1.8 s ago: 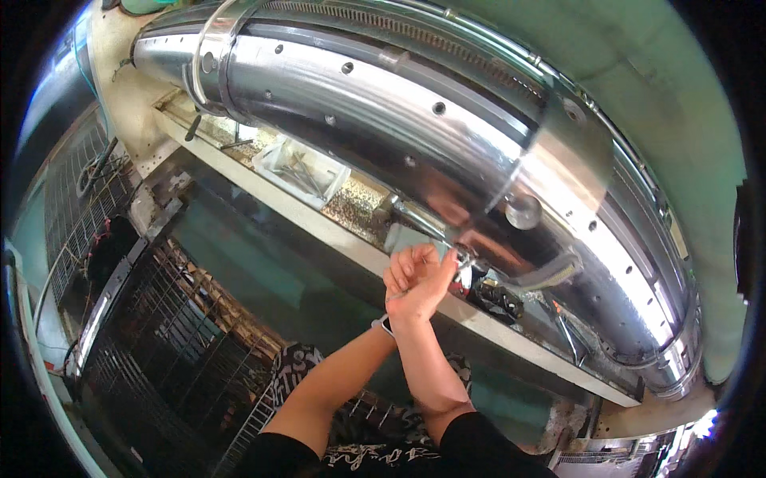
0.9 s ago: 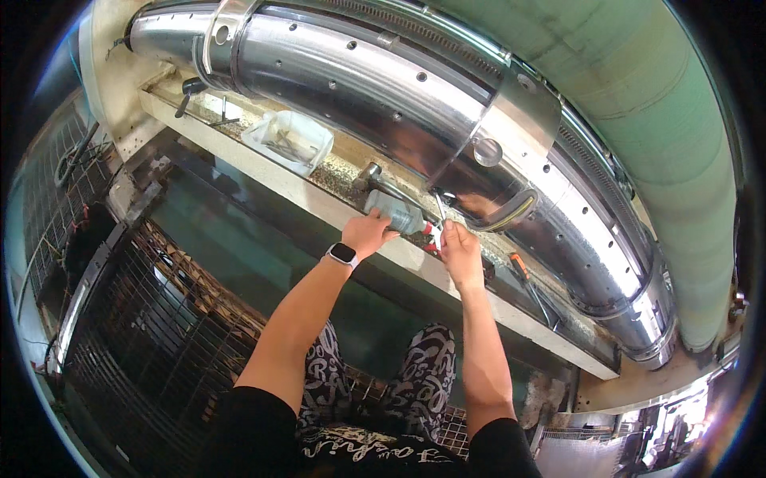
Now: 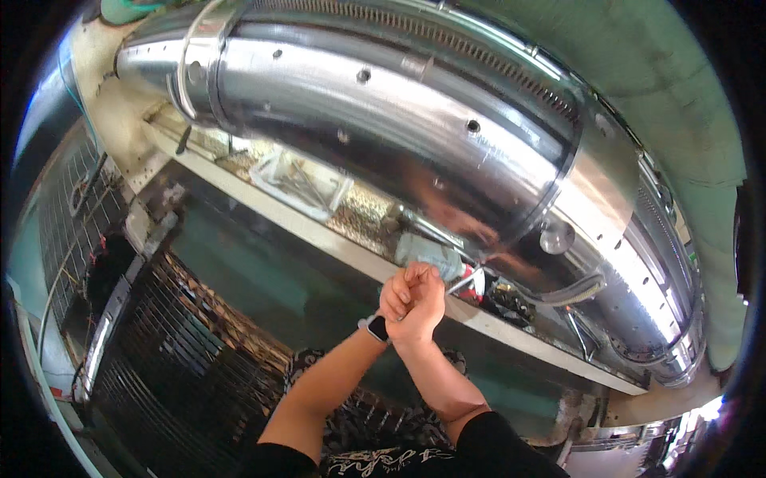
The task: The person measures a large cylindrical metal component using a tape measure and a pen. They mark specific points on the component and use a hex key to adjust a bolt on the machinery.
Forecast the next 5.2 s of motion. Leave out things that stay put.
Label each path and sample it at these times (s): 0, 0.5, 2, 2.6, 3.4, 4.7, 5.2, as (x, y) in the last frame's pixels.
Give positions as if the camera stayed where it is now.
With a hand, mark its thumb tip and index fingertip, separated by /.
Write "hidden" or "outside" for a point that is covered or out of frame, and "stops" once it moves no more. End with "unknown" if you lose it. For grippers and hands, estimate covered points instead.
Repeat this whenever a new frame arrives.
long silver hex key: (457, 284) (447, 274) (344, 194) (362, 225) stops
L-shaped silver hex key: hidden hidden hidden hidden (322, 201) (599, 273) (601, 269)
white plastic container: (302, 182) (302, 182) (337, 196) stops
left hand: (424, 278)/(409, 290) (411, 270)/(399, 271) (429, 283)/(421, 281) (435, 287)/(428, 265) (429, 281)/(422, 272) (428, 280)/(417, 266) (426, 279)/(416, 268)
right hand: (436, 267)/(412, 279) (426, 257)/(397, 268) (361, 193)/(358, 190) (349, 207)/(351, 202) (343, 208)/(346, 205) (625, 249)/(628, 243) (624, 244)/(618, 232)

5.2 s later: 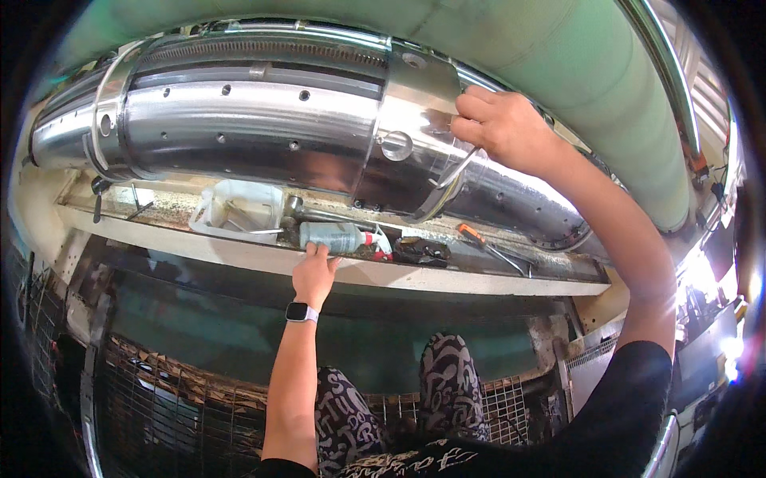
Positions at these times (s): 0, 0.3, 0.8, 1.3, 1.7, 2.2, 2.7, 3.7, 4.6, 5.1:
long silver hex key: (264, 232) (264, 232) (264, 232) (264, 232) (264, 232) (338, 293) (418, 349) (548, 299) (587, 273) (626, 268)
L-shaped silver hex key: (462, 164) (451, 176) (518, 175) (405, 247) (280, 251) (217, 208) (415, 332) (540, 265) (606, 255) (629, 217)
tape measure: hidden hidden hidden hidden hidden hidden hidden (479, 298) (493, 222) (502, 224)
left hand: (338, 260)/(325, 254) (337, 259)/(326, 254) (342, 260)/(330, 254) (342, 260)/(330, 254) (331, 262)/(327, 261) (334, 267)/(324, 256) (329, 264)/(316, 250) (422, 317)/(414, 300) (421, 201)/(412, 197) (413, 196)/(406, 195)
right hand: (473, 136)/(462, 128) (473, 145)/(472, 136) (502, 153)/(493, 138) (413, 248)/(413, 244) (287, 239)/(279, 229) (233, 222)/(237, 216) (412, 338)/(420, 340) (529, 296)/(530, 289) (592, 246)/(592, 252) (630, 229)/(623, 236)

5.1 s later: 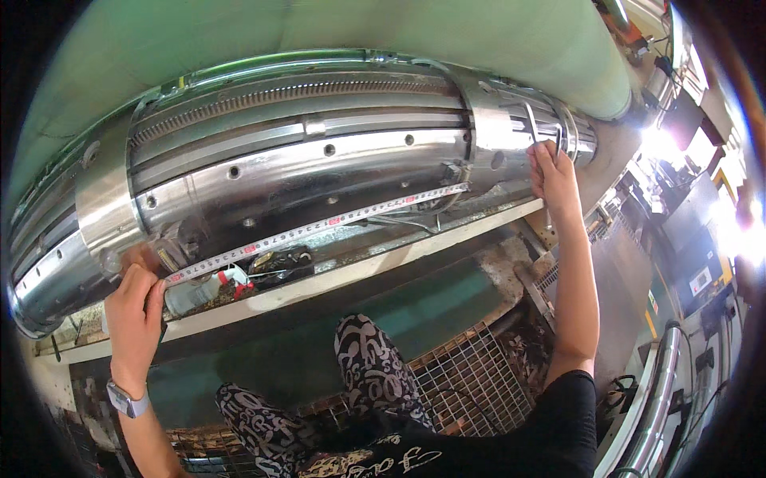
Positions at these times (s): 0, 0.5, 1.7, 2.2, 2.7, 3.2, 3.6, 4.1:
long silver hex key: (551, 197) (511, 154) (441, 92) hidden hidden hidden (558, 113) (533, 163)
L-shaped silver hex key: (533, 127) (528, 88) (508, 82) (538, 93) (534, 95) (531, 97) (528, 98) (523, 97)
tape measure: (299, 233) (300, 226) (292, 231) (263, 243) (254, 247) (274, 237) (302, 227) (308, 221)
wide steel collar ring: (493, 137) (493, 137) (484, 153) (503, 135) (526, 125) (516, 119) (503, 133) (499, 135)
left hand: (159, 281)/(150, 288) (157, 280)/(147, 286) (159, 279)/(151, 280) (164, 280)/(155, 280) (165, 275)/(158, 274) (165, 276)/(154, 276) (158, 277)/(149, 283) (157, 275)/(148, 282)
right hand: (539, 144)/(531, 156) (508, 101)/(503, 113) (479, 73)/(460, 75) (520, 97)/(514, 110) (543, 98)/(543, 93) (536, 90)/(539, 88) (543, 124)/(543, 119) (514, 113)/(519, 131)

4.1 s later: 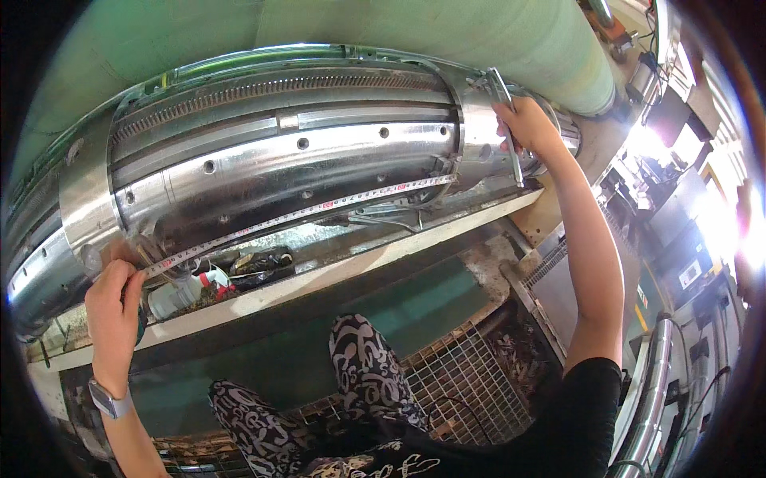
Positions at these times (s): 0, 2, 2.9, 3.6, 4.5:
long silver hex key: (515, 158) hidden hidden hidden (269, 282)
tape measure: (285, 219) (237, 237) hidden (236, 238) hidden
wide steel collar ring: (479, 129) (513, 125) (515, 121) (482, 133) (482, 133)
left hand: (137, 274)/(128, 282) (149, 268)/(141, 270) unknown
right hand: (494, 107)/(500, 125) (543, 105)/(540, 93) (549, 107)/(541, 93) (570, 130)/(567, 111) (277, 266)/(272, 259)

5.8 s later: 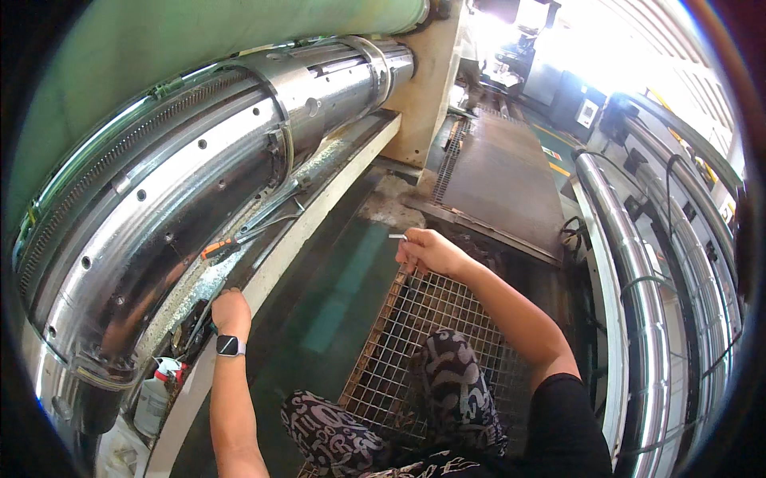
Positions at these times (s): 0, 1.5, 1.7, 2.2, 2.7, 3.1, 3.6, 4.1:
L-shaped silver hex key: (402, 239) (320, 145) (322, 150) (324, 146) (331, 146) (338, 149) (336, 153) (316, 143)
left hand: (234, 298)/(234, 298) (226, 321)/(210, 326) (225, 322)/(208, 327) (239, 308)/(223, 316) stops
right hand: (402, 243)/(405, 255) (320, 138)/(314, 145) (326, 148)/(315, 148) (320, 136)/(315, 144) (331, 146)/(319, 149) (338, 144)/(317, 149) (345, 161)/(335, 156) (312, 143)/(325, 150)

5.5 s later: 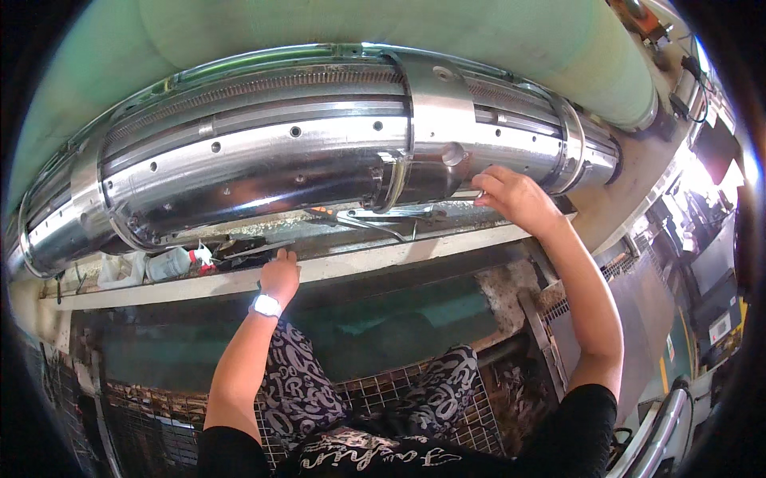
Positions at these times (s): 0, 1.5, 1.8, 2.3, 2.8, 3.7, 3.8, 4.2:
L-shaped silver hex key: (481, 195) (446, 226) (445, 211) (442, 207) (426, 220) (425, 222) (425, 229) (440, 209)
right hand: (478, 203)/(480, 185) (457, 233)/(458, 230) (453, 219)/(453, 218) (451, 213)/(457, 212) (431, 227)/(418, 234) (426, 234)/(416, 236) (433, 238)/(424, 243) (449, 216)/(450, 218)

